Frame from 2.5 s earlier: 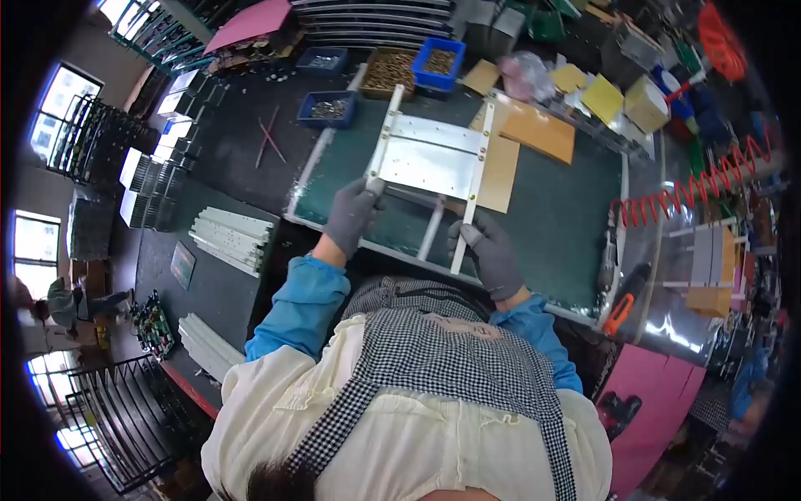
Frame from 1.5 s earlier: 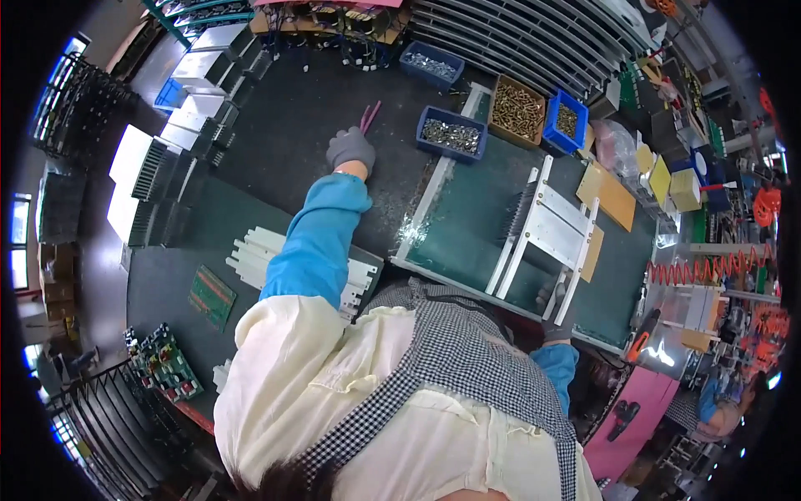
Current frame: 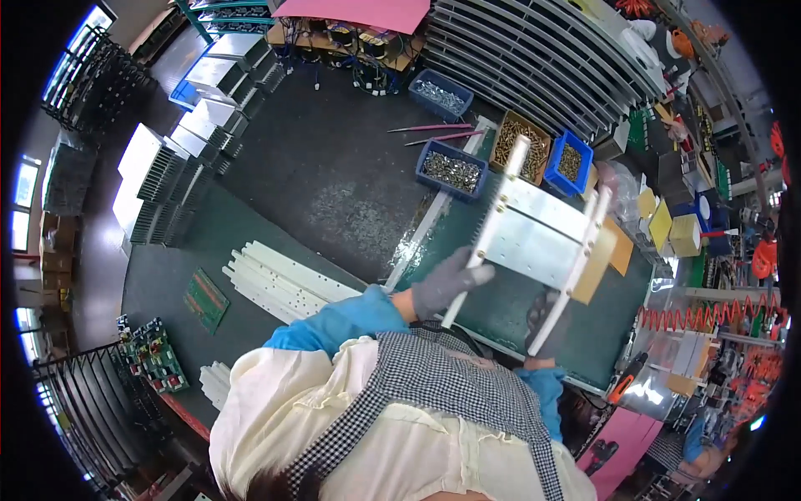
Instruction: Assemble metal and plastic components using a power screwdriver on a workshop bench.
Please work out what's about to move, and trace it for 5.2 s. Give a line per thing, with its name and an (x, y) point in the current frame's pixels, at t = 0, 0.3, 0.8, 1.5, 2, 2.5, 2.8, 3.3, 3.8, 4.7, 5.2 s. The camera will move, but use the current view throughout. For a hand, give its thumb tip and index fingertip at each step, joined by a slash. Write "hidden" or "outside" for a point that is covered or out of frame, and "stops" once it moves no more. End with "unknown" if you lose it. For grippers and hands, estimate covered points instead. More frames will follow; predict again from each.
heat sink assembly with white rails: (536, 235) (367, 185) (326, 184) (348, 206) stops
finned aluminum heat sink: hidden hidden (140, 162) (146, 166) (150, 181) (160, 165) (320, 187) (510, 280) (504, 265) (500, 272) (500, 272)
finned aluminum heat sink: hidden hidden (163, 178) (159, 191) (159, 209) (197, 167) (411, 175) (530, 335) (612, 330) (637, 376) (609, 375)
left hand: (490, 271)/(485, 258) (333, 242)/(355, 237) (318, 227)/(326, 229) (157, 163)/(168, 159) (155, 191)/(159, 189) (151, 217)/(171, 180) (259, 241)/(293, 189) (467, 272)/(474, 260) (471, 253)/(476, 244) (600, 340)/(597, 314) (562, 357)/(596, 329)
right hand: (555, 292)/(547, 295) (443, 223)/(435, 229) (405, 203)/(403, 211) (444, 250)/(439, 250) (443, 251)/(439, 248) (456, 255)/(451, 247) (513, 265)/(489, 240) (562, 307)/(549, 283) (620, 341)/(611, 325) (613, 368)/(621, 333) (574, 367)/(594, 336)

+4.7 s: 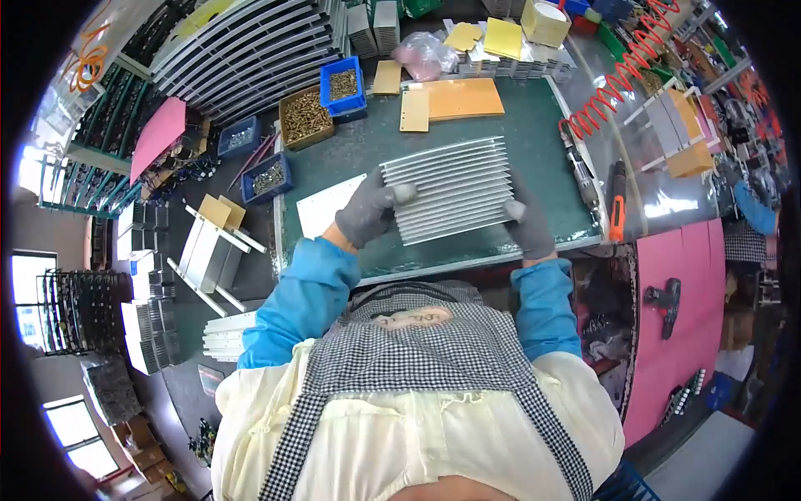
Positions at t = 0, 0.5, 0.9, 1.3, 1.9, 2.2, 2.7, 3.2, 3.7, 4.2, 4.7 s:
finned aluminum heat sink: (451, 189) (453, 215) (480, 164) (486, 187) (492, 184) stops
white plastic rail with holes: hidden hidden hidden hidden hidden hidden (265, 461) (280, 456) (278, 456) (190, 350) (373, 204)
white plastic rail with holes: hidden hidden hidden hidden hidden hidden (264, 457) (278, 451) (276, 451) (191, 343) (382, 208)
white plastic rail with holes: hidden hidden hidden hidden hidden hidden (262, 453) (277, 446) (274, 445) (190, 337) (389, 207)
white plastic rail with holes: hidden hidden hidden hidden hidden hidden hidden hidden hidden (192, 333) (398, 195)
left hand: (414, 192)/(427, 169) (439, 238)/(435, 183) (304, 266)/(290, 256) (279, 419)/(274, 444) (300, 435)/(304, 461) (302, 437)/(302, 451) (282, 448)/(283, 447) (308, 439)/(306, 454) (301, 443)/(304, 455) (243, 369)/(242, 358) (376, 281)/(382, 263)
right hand: (511, 204)/(502, 160) (471, 238)/(458, 190) (506, 177)/(499, 154) (498, 192)/(501, 181) (413, 171)/(410, 164) (413, 183)/(412, 179) (399, 190)/(398, 185) (392, 197)/(391, 193) (393, 206)/(394, 203) (370, 235)/(366, 230) (372, 228)/(364, 213)

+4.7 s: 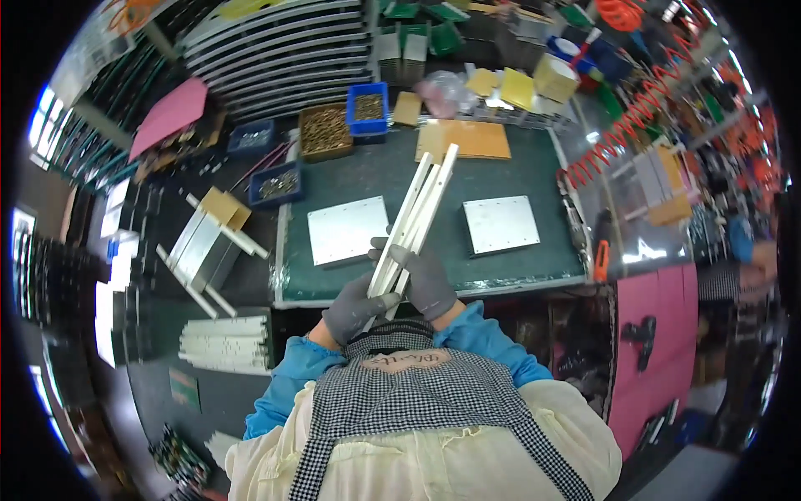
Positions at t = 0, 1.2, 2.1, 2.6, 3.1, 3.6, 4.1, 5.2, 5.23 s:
white plastic rail with holes: (400, 225) (504, 198) (366, 205) (335, 174) (276, 210) (276, 182) (265, 208) (295, 207) (296, 208)
white plastic rail with holes: (408, 230) (498, 207) (373, 206) (342, 179) (287, 213) (289, 183) (279, 201) (304, 215) (306, 220)
white plastic rail with holes: (416, 230) (507, 206) (379, 200) (348, 172) (293, 212) (293, 184) (284, 202) (312, 212) (314, 216)
white plastic rail with holes: (425, 220) (514, 207) (383, 198) (362, 172) (303, 208) (300, 183) (292, 202) (325, 213) (328, 217)
small tan insulating sheet: (429, 142) (429, 142) (434, 147) (421, 171) (359, 211) (351, 224) (333, 235) (324, 232) (324, 232)
left hand: (396, 299)/(398, 283) (491, 254)/(483, 241) (402, 239)/(393, 229) (367, 217)/(364, 203) (335, 253)/(332, 241) (325, 231)/(310, 224) (310, 249)/(294, 239) (335, 269)/(331, 266) (339, 270)/(336, 269)
right hand: (398, 248)/(388, 233) (491, 217)/(483, 214) (446, 160)/(440, 162) (450, 213)/(442, 200) (367, 266)/(371, 241) (382, 247)/(376, 219) (361, 273)/(350, 243) (404, 123)/(409, 99) (406, 123)/(409, 101)

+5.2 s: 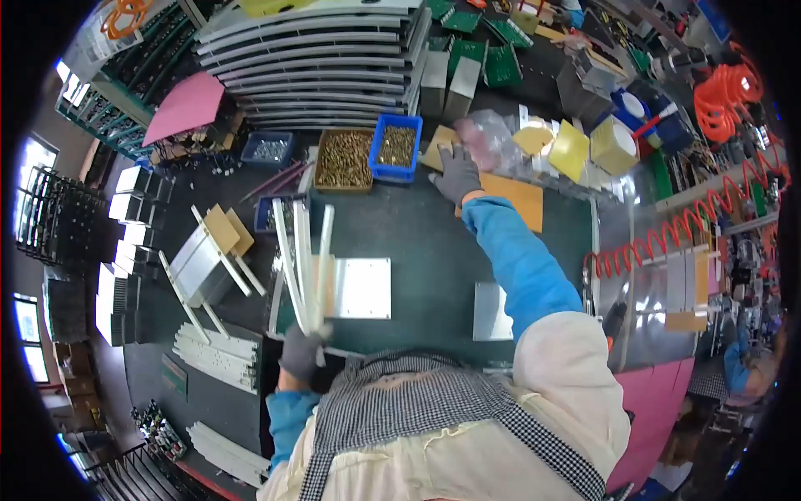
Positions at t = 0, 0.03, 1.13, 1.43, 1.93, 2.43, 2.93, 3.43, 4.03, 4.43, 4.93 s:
white plastic rail with holes: (289, 269) (290, 271) (309, 300) (309, 300) (309, 300) (309, 294) (308, 291) (308, 297) (309, 290) stops
white plastic rail with holes: (302, 269) (303, 274) (316, 299) (316, 299) (316, 299) (316, 299) (315, 302) (311, 308) (317, 308) (327, 302) (388, 291)
white plastic rail with holes: (308, 273) (310, 278) (331, 302) (331, 302) (331, 302) (331, 302) (330, 308) (340, 302) (339, 297) (343, 272) (445, 270)
white plastic rail with holes: (323, 274) (325, 279) (337, 299) (337, 299) (337, 299) (337, 299) (336, 303) (345, 298) (344, 293) (349, 267) (452, 267)
small tan insulating sheet: (439, 148) (439, 148) (448, 130) (504, 234) (480, 325) (493, 316) (493, 306) stops
left hand: (326, 329)/(324, 319) (330, 331)/(328, 323) (280, 343)/(273, 335) (352, 310)/(346, 290) (308, 322)/(296, 308) (325, 339)/(336, 331) (321, 336)/(329, 329) (329, 342)/(335, 333) (323, 342)/(329, 334) (309, 345)/(309, 335) (369, 319)/(368, 297)
right hand: (432, 169)/(442, 140) (433, 168)/(442, 140) (463, 138)/(469, 136) (516, 211)/(515, 196) (473, 295)/(493, 294) (467, 283)/(485, 270) (347, 347)/(358, 343) (345, 336)/(339, 332) (338, 338)/(340, 330) (351, 341)/(354, 331) (452, 329)/(437, 322)

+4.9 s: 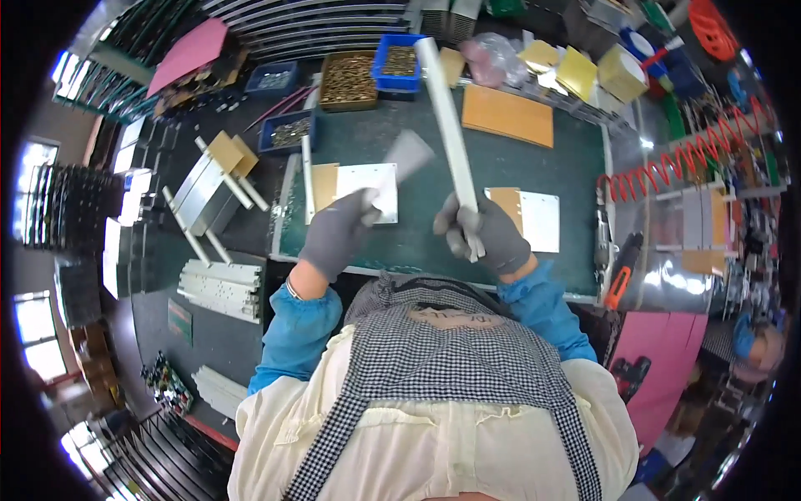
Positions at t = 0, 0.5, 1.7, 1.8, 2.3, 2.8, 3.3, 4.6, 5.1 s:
white plastic rail with holes: (390, 173) (381, 172) (378, 187) stops
white plastic rail with holes: (449, 148) (516, 186) (520, 217) (519, 219) (511, 228) stops
white plastic rail with holes: (457, 145) (529, 175) (532, 211) (528, 214) (550, 241) stops
orange and black power screwdriver: (622, 272) (622, 272) (622, 272) (622, 272) (622, 272) (622, 272) (620, 271) (702, 396) (679, 449)
handful of brass screws: hidden hidden hidden hidden hidden hidden hidden (337, 83) (356, 68)
left hand: (373, 218)/(372, 195) (378, 188)/(367, 181) (493, 223)/(487, 182) (494, 224)/(491, 185) (482, 218)/(487, 183) (472, 209)/(463, 174) (346, 119)/(338, 113) (340, 76)/(341, 74) (350, 60)/(354, 53)
right hand: (459, 213)/(443, 213) (525, 213)/(489, 211) (513, 267)/(513, 259) (515, 265)/(518, 254) (551, 272)/(535, 274) (551, 269)/(538, 271) (623, 283)/(625, 257) (701, 416)/(714, 382) (666, 472)/(695, 429)

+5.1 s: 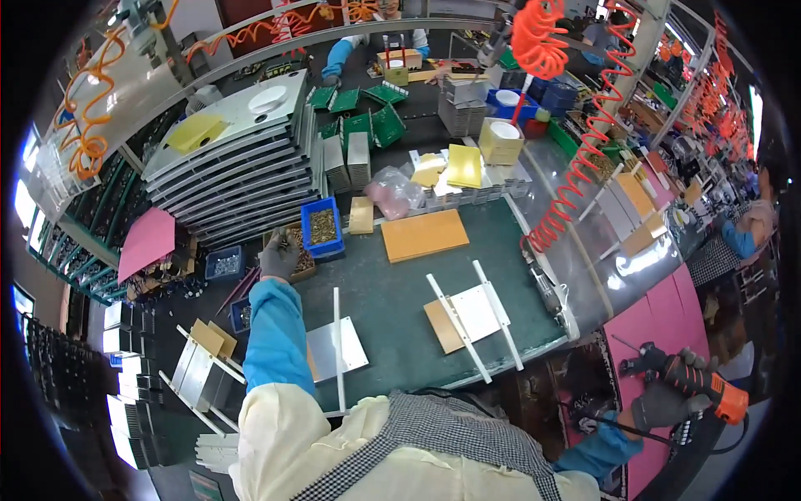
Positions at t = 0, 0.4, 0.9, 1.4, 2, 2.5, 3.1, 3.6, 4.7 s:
orange and black power screwdriver: (698, 382) (691, 325) (684, 337) (657, 346) (635, 338) (628, 339) (626, 323) (598, 269) (552, 235)
handful of brass screws: (284, 242) (352, 278) (404, 337) (463, 357) (468, 369) (473, 369) (469, 343) hidden hidden
left hand: (277, 236)/(278, 228) (341, 271)/(346, 266) (402, 319)/(411, 318) (467, 356)/(471, 350) (476, 373)/(480, 364) (480, 375)/(483, 364) (476, 340)/(479, 338) (507, 332)/(503, 346) (511, 338)/(508, 352)
right hand: (703, 404)/(708, 355) (684, 326)/(685, 297) (657, 332)/(644, 319) (611, 337)/(595, 326) (584, 327)/(576, 320) (599, 324)/(587, 326) (622, 315)/(611, 306) (585, 268)/(583, 257) (527, 246)/(533, 238)

